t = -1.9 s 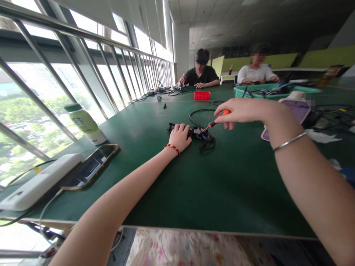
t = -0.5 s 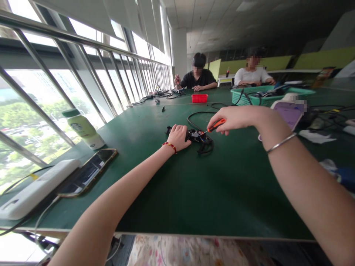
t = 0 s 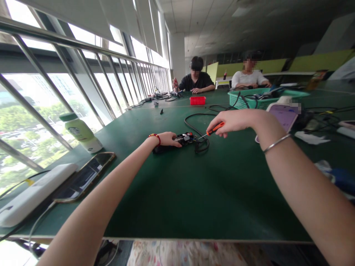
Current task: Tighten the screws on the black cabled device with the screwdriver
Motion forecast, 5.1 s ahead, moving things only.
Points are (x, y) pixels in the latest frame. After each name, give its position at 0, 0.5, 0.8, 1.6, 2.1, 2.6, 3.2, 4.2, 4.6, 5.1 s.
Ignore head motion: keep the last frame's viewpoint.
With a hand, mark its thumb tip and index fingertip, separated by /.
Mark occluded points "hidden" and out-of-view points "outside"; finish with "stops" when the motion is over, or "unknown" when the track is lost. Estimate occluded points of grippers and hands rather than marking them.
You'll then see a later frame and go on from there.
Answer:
black cabled device: (175, 143) (129, 137) (127, 136) (128, 135) (130, 131) (179, 134) (187, 133) stops
orange-handled screwdriver: (212, 131) (214, 132) (220, 130) (196, 123) (202, 135) (211, 131) (217, 131) (209, 130) stops
left hand: (182, 147)/(176, 143) (137, 137)/(130, 132) (130, 136)/(128, 128) (130, 135)/(131, 129) (132, 132)/(133, 127) (180, 139)/(179, 131) (187, 130)/(189, 123) (142, 140)/(152, 139) (158, 145)/(163, 147) (188, 143)/(190, 145)
right hand: (217, 135)/(207, 134) (220, 135)/(215, 133) (224, 125)/(230, 132) (195, 128)/(201, 129) (199, 138)/(202, 139) (205, 133)/(208, 135) (210, 133)/(213, 135) (204, 126)/(197, 118) (207, 127)/(200, 120) (208, 134)/(201, 128)

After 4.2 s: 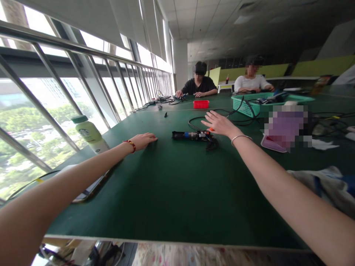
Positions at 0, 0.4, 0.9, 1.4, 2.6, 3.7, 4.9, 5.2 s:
orange-handled screwdriver: (214, 131) (214, 131) (214, 131) (214, 141) stops
left hand: (148, 142)/(157, 141) (163, 147)/(168, 149) (193, 145)/(195, 147) (190, 143)/(191, 144) (191, 137)/(194, 138) (190, 140)/(194, 137) (190, 147)/(193, 146) (190, 146)/(194, 146)
right hand: (208, 129)/(202, 122) (212, 131)/(205, 123) (213, 137)/(206, 131) (209, 140)/(205, 138) (209, 141)/(205, 139) stops

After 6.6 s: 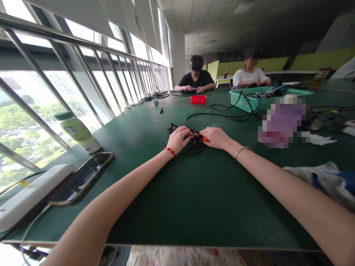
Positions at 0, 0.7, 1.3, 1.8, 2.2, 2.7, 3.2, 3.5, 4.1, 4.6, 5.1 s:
orange-handled screwdriver: (208, 140) (210, 137) (208, 119) (207, 121) (206, 121) (210, 130) (211, 135) stops
left hand: (192, 136)/(191, 138) (190, 138)/(191, 132) (188, 140)/(186, 131) stops
right hand: (204, 140)/(202, 138) (206, 136)/(205, 134) (207, 105)/(210, 115) (206, 109)/(208, 118) (203, 113)/(205, 115) (214, 125)/(215, 127) (211, 135)/(214, 129) (213, 136)/(212, 125) (209, 138)/(211, 134) (211, 135)/(211, 130) (213, 137)/(210, 127)

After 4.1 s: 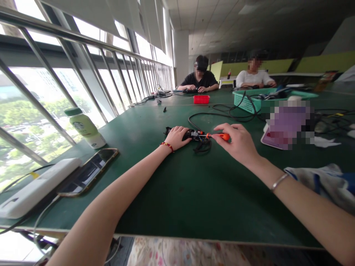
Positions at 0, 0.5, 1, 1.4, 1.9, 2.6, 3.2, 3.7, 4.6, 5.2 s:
right hand: (214, 136)/(215, 132) (215, 133)/(216, 129) (217, 135)/(215, 126) (219, 135)/(216, 124) (217, 135)/(215, 127) (220, 135)/(216, 123) (216, 136)/(216, 129) (215, 136)/(216, 132) (216, 137)/(215, 131) (219, 135)/(218, 124)

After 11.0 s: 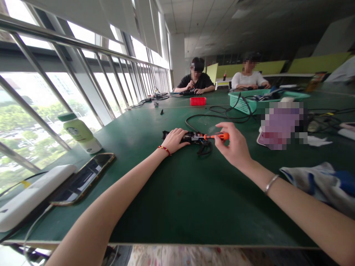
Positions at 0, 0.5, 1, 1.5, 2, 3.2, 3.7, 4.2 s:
right hand: (216, 138)/(215, 129) (214, 138)/(213, 130) (211, 141)/(208, 130) (211, 141)/(209, 131) (210, 142)/(208, 133) (211, 145)/(209, 135) (211, 143)/(211, 135) (211, 142)/(211, 138)

